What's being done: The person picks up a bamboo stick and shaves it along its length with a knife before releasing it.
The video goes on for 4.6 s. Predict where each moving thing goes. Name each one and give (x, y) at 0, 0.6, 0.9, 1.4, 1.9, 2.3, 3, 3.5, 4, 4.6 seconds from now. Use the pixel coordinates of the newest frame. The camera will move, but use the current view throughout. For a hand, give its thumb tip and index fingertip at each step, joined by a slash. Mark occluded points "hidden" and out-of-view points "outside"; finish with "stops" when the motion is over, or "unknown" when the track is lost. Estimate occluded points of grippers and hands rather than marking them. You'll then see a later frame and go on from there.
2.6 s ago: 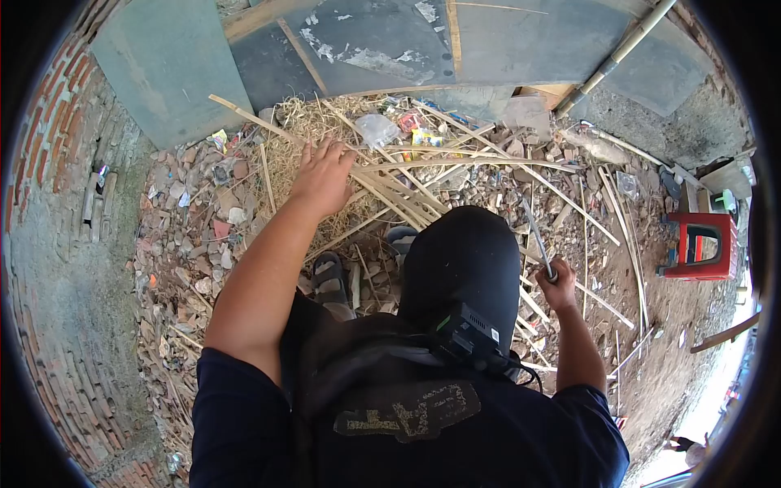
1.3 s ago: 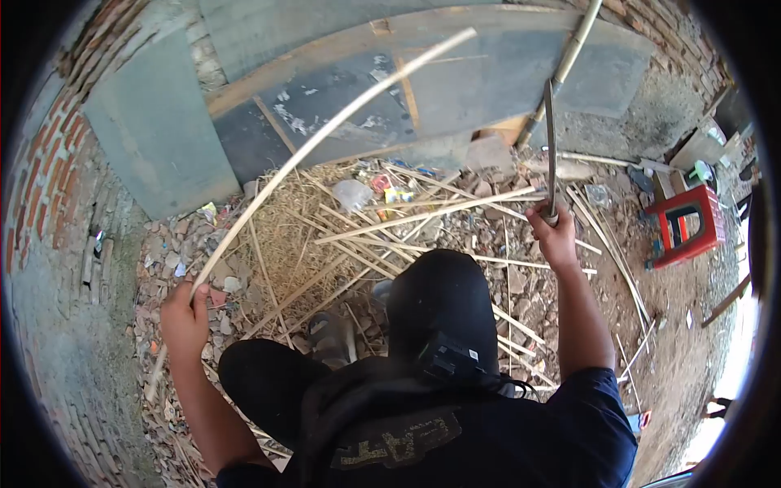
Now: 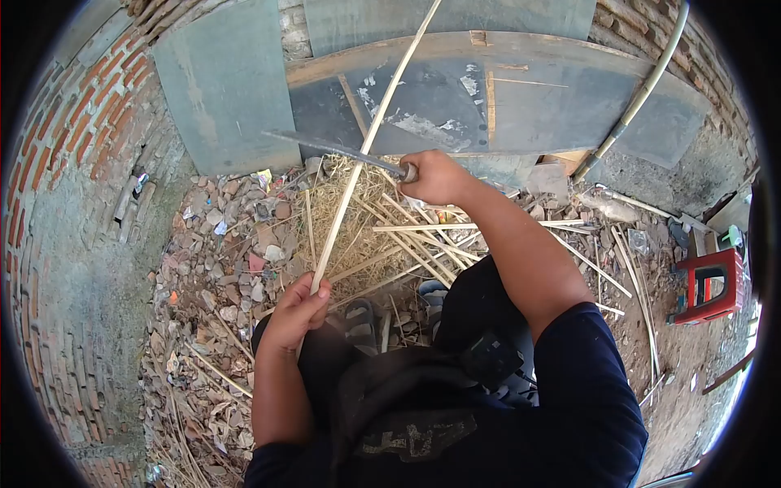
long thin bamboo stick: (362, 159) (349, 184) (367, 187) (361, 197) (355, 197) (359, 193) (359, 197) (359, 202) (371, 193) (331, 232)
long-bladed knife: (345, 151) (330, 203) (317, 164) (325, 137) (309, 164) (312, 168) (305, 171) (304, 168) (301, 227) (316, 242)
left hand: (328, 290)/(326, 289) (344, 297)/(336, 298) (351, 308)/(347, 310) (272, 320)/(247, 272) unknown
right hand: (402, 195)/(408, 187) (396, 220)/(395, 200) (367, 223)/(371, 212) (356, 218)/(355, 209) (352, 231)/(348, 220) (356, 232)/(351, 219) (356, 233)/(352, 220) (358, 228)/(354, 215) (380, 229)/(382, 213) (388, 229)/(384, 221)

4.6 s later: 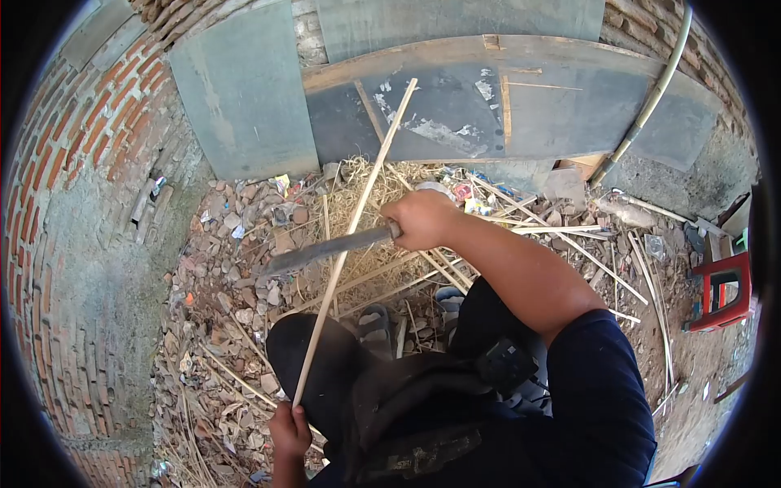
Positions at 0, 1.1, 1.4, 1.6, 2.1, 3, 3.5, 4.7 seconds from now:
long thin bamboo stick: (348, 237) (344, 227) (339, 242) (343, 238) (338, 233) (336, 237) (332, 236) (344, 240)
long-bladed knife: (332, 246) (345, 180) (358, 156) (341, 189) (363, 154) (334, 201) (343, 188) (332, 231)
right hand: (404, 234)/(400, 226) (411, 202)/(412, 194) (411, 194)/(411, 187) (410, 204)/(408, 196) (424, 191)/(422, 177) (404, 212)/(404, 208) (404, 215)/(406, 208) (403, 227)/(400, 221)

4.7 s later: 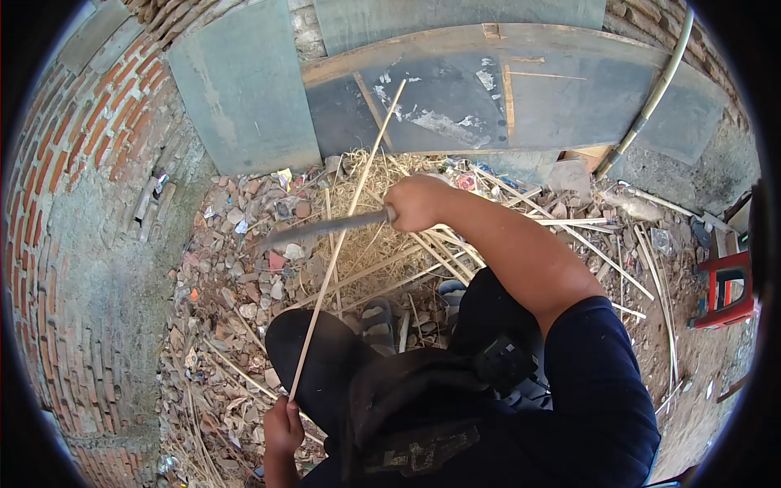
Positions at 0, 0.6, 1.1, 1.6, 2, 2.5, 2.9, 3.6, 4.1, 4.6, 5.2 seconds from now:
long thin bamboo stick: (343, 234) (343, 229) (320, 228) (341, 242) (338, 245) (343, 246) (342, 242) (362, 250) (356, 247) stops
long-bladed knife: (330, 226) (330, 229) (325, 246) (336, 188) (350, 179) (351, 168) (336, 203) (341, 208) (348, 195) (361, 173) (357, 167)
right hand: (402, 221)/(399, 215) (403, 216)/(402, 209) (400, 224)/(400, 217) (402, 212)/(402, 206) (404, 210)/(407, 210) (410, 202)/(412, 200) (407, 219)/(410, 213) (413, 215)/(416, 206) (417, 202)/(416, 195) stops

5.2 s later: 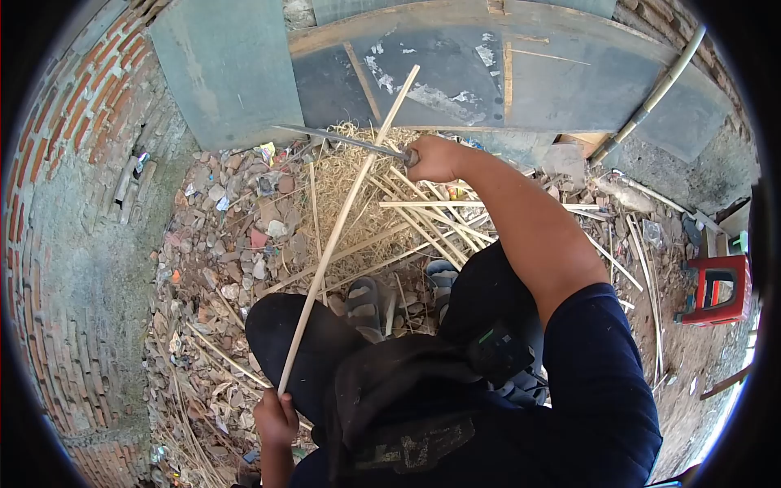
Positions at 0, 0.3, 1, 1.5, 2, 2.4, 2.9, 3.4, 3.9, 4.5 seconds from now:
long thin bamboo stick: (339, 224) (341, 231) (350, 222) (318, 213) (344, 221) (343, 227) (348, 227) (334, 215) (338, 216) (345, 232)
long-bladed knife: (345, 139) (362, 136) (347, 153) (369, 118) (335, 157) (348, 132) (352, 142) (353, 135) (345, 155) (344, 155)
right hand: (415, 177)/(415, 169) (422, 172)/(420, 167) (423, 171)/(421, 163) (431, 157)/(433, 149) (413, 174)/(414, 168) (413, 168)/(413, 160) (419, 169)/(422, 167) (419, 167)/(422, 159) (422, 168)/(422, 161) (414, 182)/(415, 177)

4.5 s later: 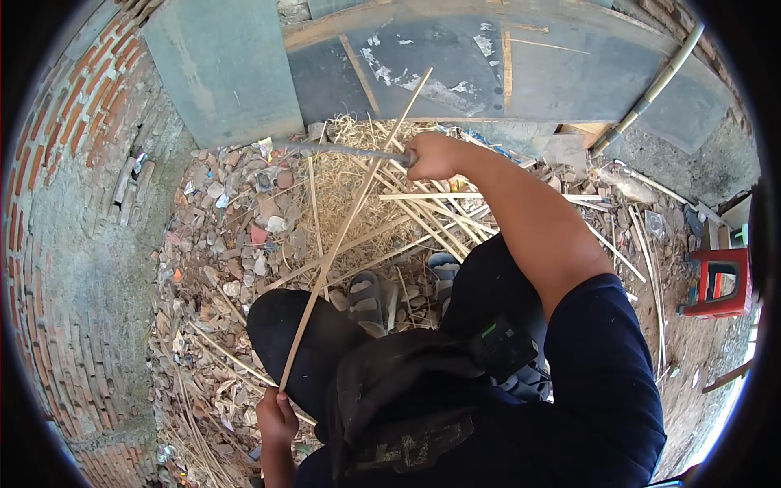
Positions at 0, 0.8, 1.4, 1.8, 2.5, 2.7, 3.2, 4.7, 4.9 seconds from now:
long thin bamboo stick: (344, 227) (342, 219) (338, 225) (331, 212) (329, 215) (326, 228) (318, 216) (339, 226) (340, 227)
long-bladed knife: (342, 149) (348, 134) (340, 134) (346, 118) (299, 212) (314, 179) (303, 187) (312, 193) (310, 196)
right hand: (413, 174)/(415, 169) (416, 164)/(413, 157) (407, 163)/(407, 157) (414, 158)/(415, 152) (382, 193)/(381, 189) (388, 187)/(387, 185) (382, 194)/(378, 187) (389, 192)/(388, 188) (389, 191)/(387, 185)

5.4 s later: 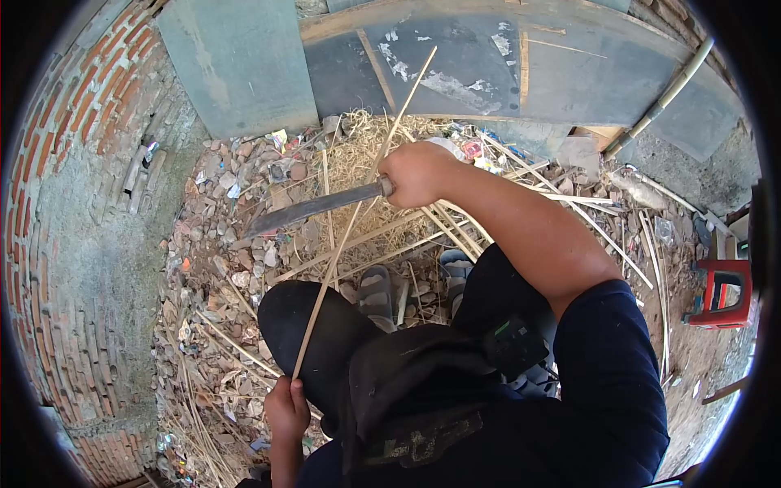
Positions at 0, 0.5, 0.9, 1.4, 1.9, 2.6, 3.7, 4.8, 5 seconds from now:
long thin bamboo stick: (354, 215) (348, 211) (333, 203) (337, 207) (336, 208) (341, 214) (341, 206) stops
long-bladed knife: (320, 204) (325, 196) (317, 204) (314, 204) (303, 216) (306, 212) (321, 162) (334, 169) (366, 119)
right hand: (399, 194)/(402, 185) (401, 191)/(402, 182) (396, 197)/(396, 186) (392, 200)/(394, 189) (380, 210)/(381, 203) (384, 201)/(385, 197) (402, 177)/(403, 171) (419, 168)/(418, 162) (426, 152)/(424, 148)

